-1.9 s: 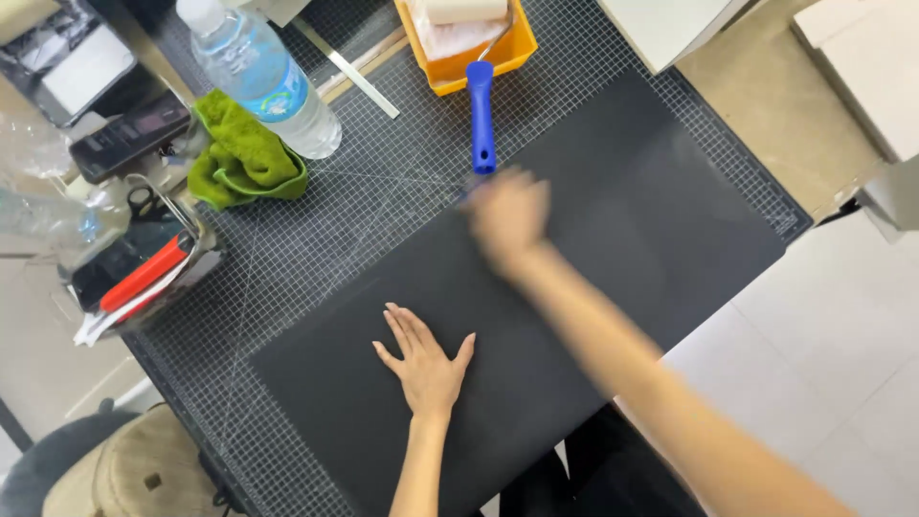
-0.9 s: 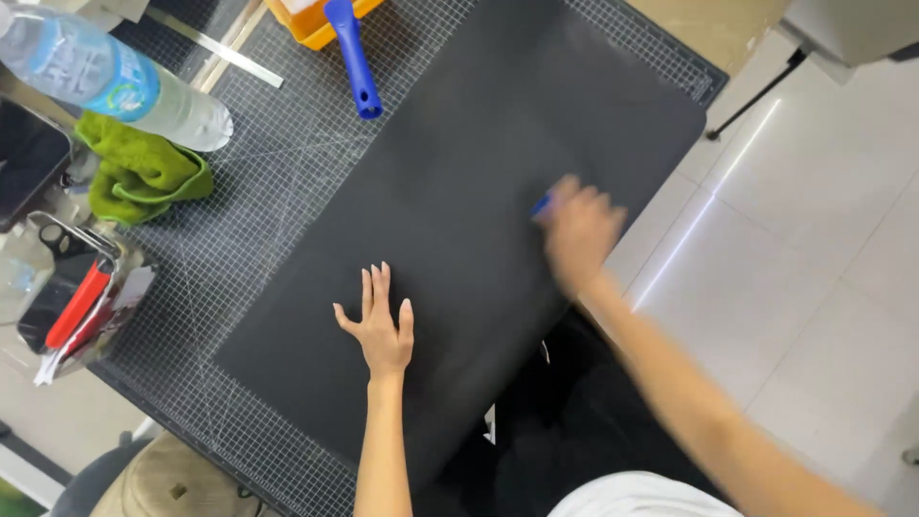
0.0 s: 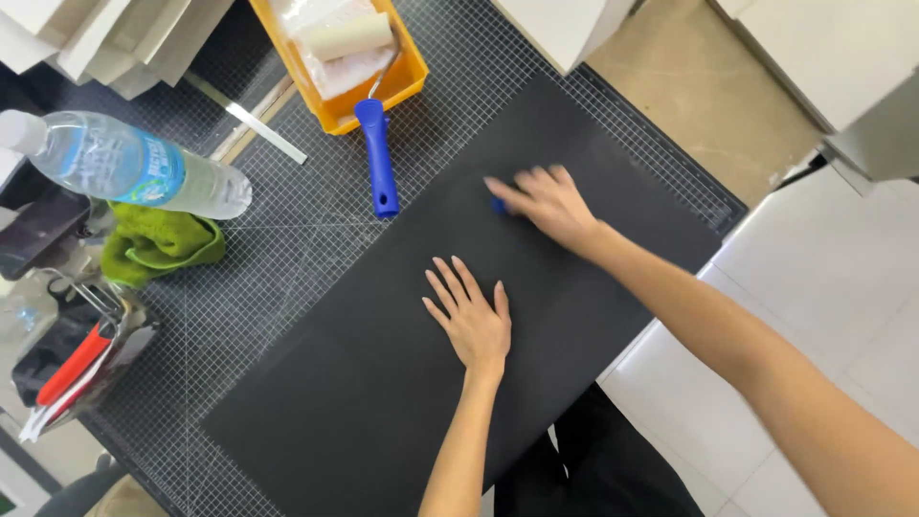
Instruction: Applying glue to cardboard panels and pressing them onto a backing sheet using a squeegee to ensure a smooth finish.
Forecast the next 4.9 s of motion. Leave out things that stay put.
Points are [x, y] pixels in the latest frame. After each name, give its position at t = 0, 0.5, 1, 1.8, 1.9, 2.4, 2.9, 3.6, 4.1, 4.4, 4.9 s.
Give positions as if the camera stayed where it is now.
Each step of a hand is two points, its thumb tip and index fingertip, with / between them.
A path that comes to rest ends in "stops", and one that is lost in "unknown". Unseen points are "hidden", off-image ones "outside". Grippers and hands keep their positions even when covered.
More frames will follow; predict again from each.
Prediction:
blue squeegee with black felt edge: [510, 201] [555, 198] [629, 297] [339, 288] [369, 259] [500, 144] [636, 324] [504, 442] [548, 366] [490, 206] [489, 227]
left hand: [500, 284]/[458, 260] [504, 283]/[461, 259] [503, 287]/[465, 262] [522, 300]/[500, 272] [524, 301]/[501, 271] [528, 298]/[498, 265] [517, 304]/[503, 276] [563, 326]/[536, 280] [425, 358]/[398, 343] [485, 423]/[444, 390] [494, 420]/[445, 386]
right hand: [511, 209]/[492, 187] [548, 212]/[542, 179] [624, 307]/[605, 281] [342, 294]/[312, 297] [373, 266]/[344, 267] [500, 143]/[474, 146] [663, 324]/[623, 337] [504, 474]/[490, 474] [554, 392]/[536, 381] [483, 216]/[477, 188] [490, 236]/[477, 214]

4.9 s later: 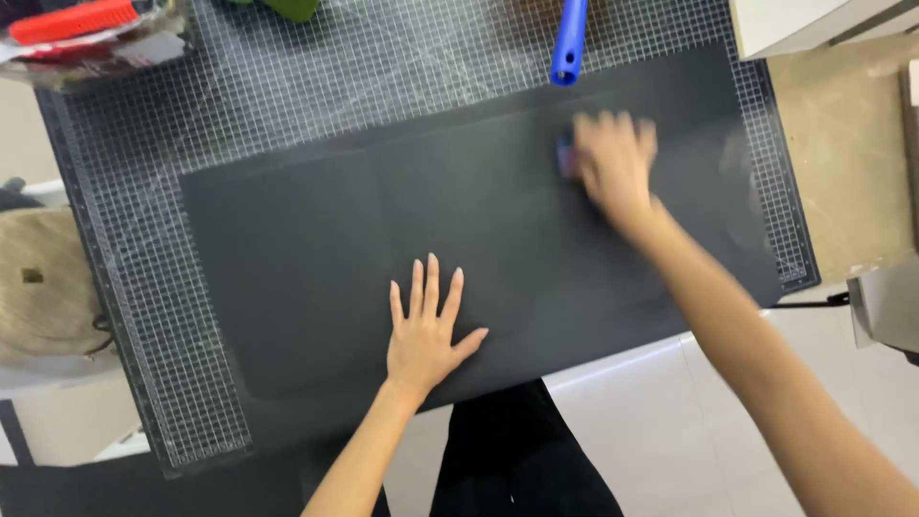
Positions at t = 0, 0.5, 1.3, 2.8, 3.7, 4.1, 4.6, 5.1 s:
blue squeegee with black felt edge: [577, 155] [505, 166] [387, 142] [359, 134] [350, 233] [334, 163] [325, 261] [306, 202]
left hand: [486, 332]/[460, 272] [485, 326]/[458, 268] [221, 338]/[169, 347] [222, 330]/[170, 334] [224, 327]/[170, 332] [223, 327]/[167, 334] stops
right hand: [572, 166]/[576, 134] [498, 173]/[500, 149] [382, 161]/[376, 133] [342, 151]/[348, 116] [334, 238]/[331, 207] [330, 192]/[330, 161] [317, 263]/[300, 235] [305, 231]/[294, 199]

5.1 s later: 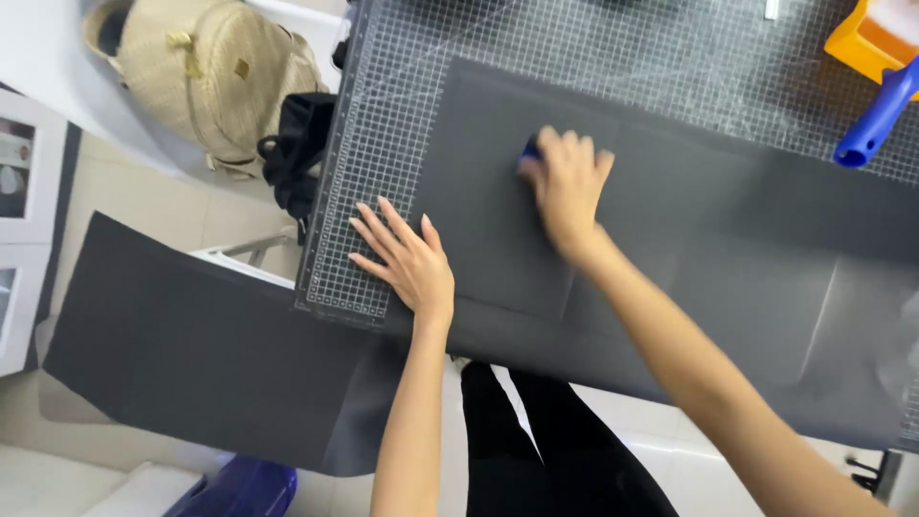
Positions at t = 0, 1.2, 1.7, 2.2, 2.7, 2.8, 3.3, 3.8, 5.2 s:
blue squeegee with black felt edge: [541, 154] [535, 230] [410, 269] [393, 268] [406, 287] [415, 280] [452, 281] [527, 197] [514, 219]
left hand: [421, 219]/[379, 199] [416, 222]/[372, 205] [352, 276]/[324, 250] [330, 295]/[306, 261] [315, 312]/[305, 265] [309, 317]/[299, 273] [370, 261]/[347, 238] [469, 230]/[445, 194] [468, 227]/[442, 191]
right hand: [519, 177]/[536, 146] [529, 239]/[520, 233] [425, 276]/[409, 266] [406, 277]/[392, 267] [415, 296]/[404, 286] [429, 292]/[415, 282] [457, 285]/[437, 273] [523, 197]/[509, 183] [509, 227]/[499, 215]

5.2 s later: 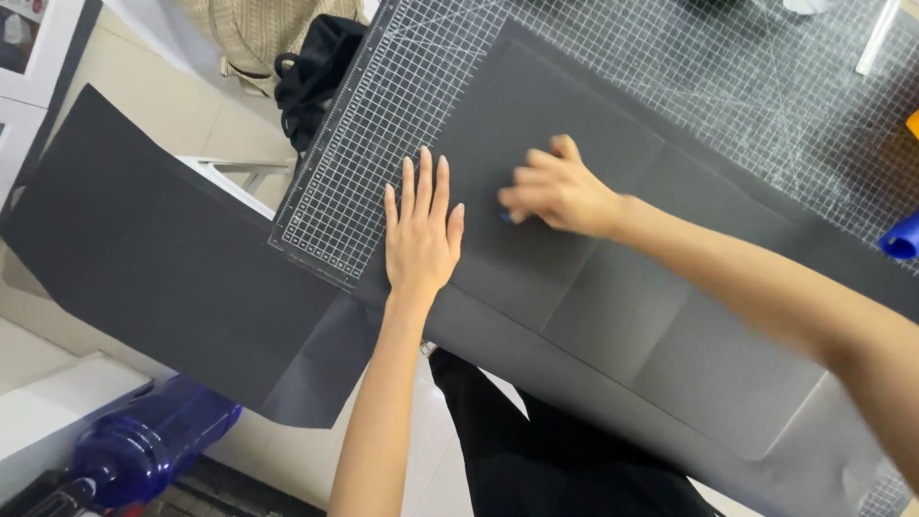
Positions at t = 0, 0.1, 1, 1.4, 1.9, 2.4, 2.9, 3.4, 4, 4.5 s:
blue squeegee with black felt edge: [513, 211] [527, 220] [484, 149] [497, 135] [570, 222] [620, 200] [631, 183] [520, 32] [676, 401] [643, 401]
left hand: [462, 206]/[445, 160] [462, 206]/[445, 160] [464, 207]/[444, 161] [463, 205]/[444, 160] [458, 204]/[441, 158] [467, 204]/[451, 158] [467, 209]/[452, 163] [467, 205]/[448, 160] [586, 290]/[611, 243] [618, 288]/[642, 234]
right hand: [505, 218]/[498, 203] [518, 228]/[509, 213] [484, 159]/[483, 146] [497, 152]/[487, 130] [560, 221]/[553, 206] [612, 203]/[602, 187] [618, 185]/[605, 168] [515, 45]/[517, 16] [675, 396]/[720, 400] [640, 394]/[677, 397]

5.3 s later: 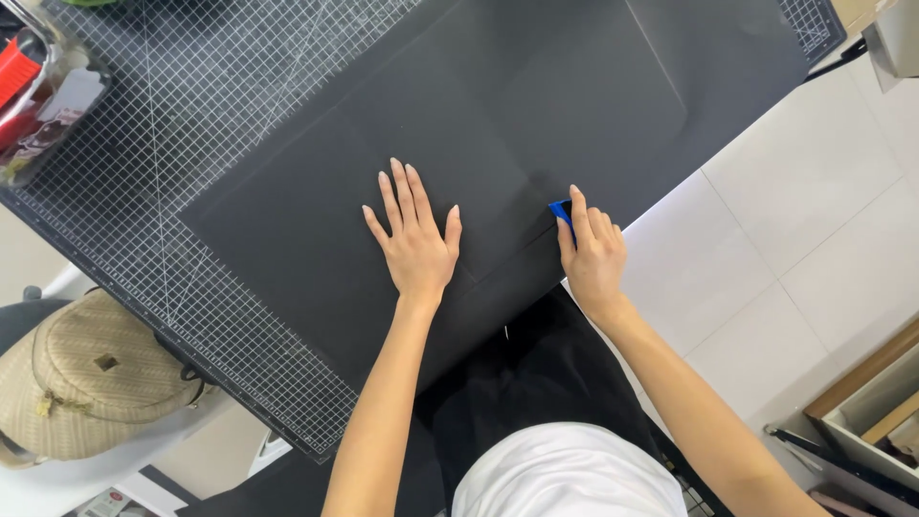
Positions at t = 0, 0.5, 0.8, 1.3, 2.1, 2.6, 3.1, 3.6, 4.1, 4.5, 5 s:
blue squeegee with black felt edge: [566, 220] [538, 169] [607, 212] [558, 234] [557, 228] [564, 220] [595, 233] [592, 238] [575, 222] [559, 205] [490, 108]
large black backing sheet with panels: [505, 155] [505, 155] [505, 155] [505, 155] [505, 155] [505, 155] [523, 162] [532, 167] [532, 172] [513, 165] [495, 165]
left hand: [455, 207]/[412, 169] [458, 208]/[415, 170] [458, 210]/[416, 170] [457, 209]/[416, 170] [460, 209]/[420, 170] [326, 288]/[285, 293] [342, 344]/[317, 325] [351, 387]/[315, 355] [357, 391]/[319, 355] [352, 390]/[315, 353] [342, 389]/[313, 354]
right hand: [563, 216]/[574, 190] [540, 176]/[551, 139] [605, 218]/[610, 197] [554, 248]/[562, 225] [560, 240]/[566, 218] [562, 235]/[566, 215] [593, 214]/[586, 209] [591, 226]/[590, 213] [566, 223]/[585, 217] [553, 206]/[571, 204] [479, 113]/[500, 97]

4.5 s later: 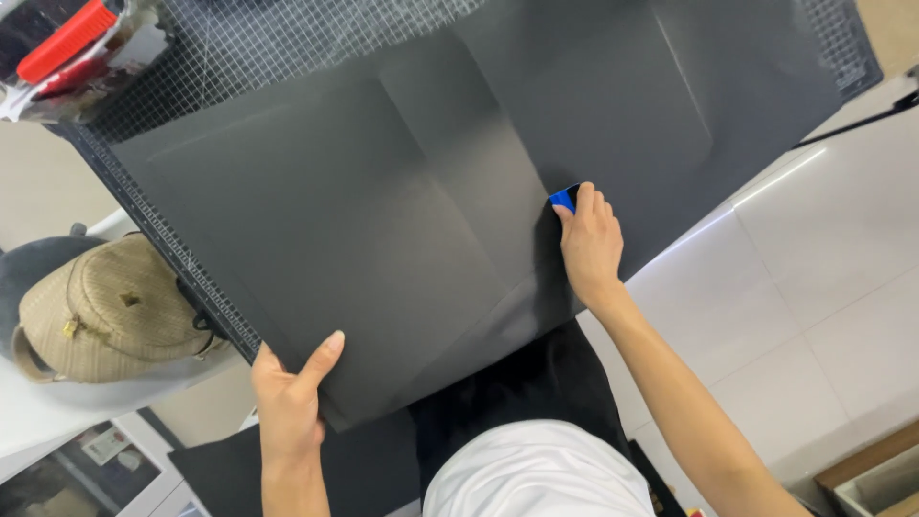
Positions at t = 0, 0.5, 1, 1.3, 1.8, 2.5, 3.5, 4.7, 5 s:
blue squeegee with black felt edge: [569, 205] [514, 104] [487, 41] [613, 215] [560, 246] [544, 214] [525, 114] [521, 121] [480, 38]
left hand: [337, 335]/[310, 299] [328, 333]/[309, 300] [325, 316]/[298, 297] [429, 241]/[402, 207] [463, 222]/[448, 178] [463, 223]/[448, 178] [462, 220]/[451, 176] [463, 225]/[451, 180] [460, 215]/[446, 172]
right hand: [563, 206]/[580, 206] [503, 108]/[525, 94] [478, 34]/[496, 11] [608, 225]/[617, 200] [556, 263]/[564, 235] [539, 223]/[545, 198] [541, 126]/[536, 99] [508, 124]/[539, 92] [470, 42]/outside

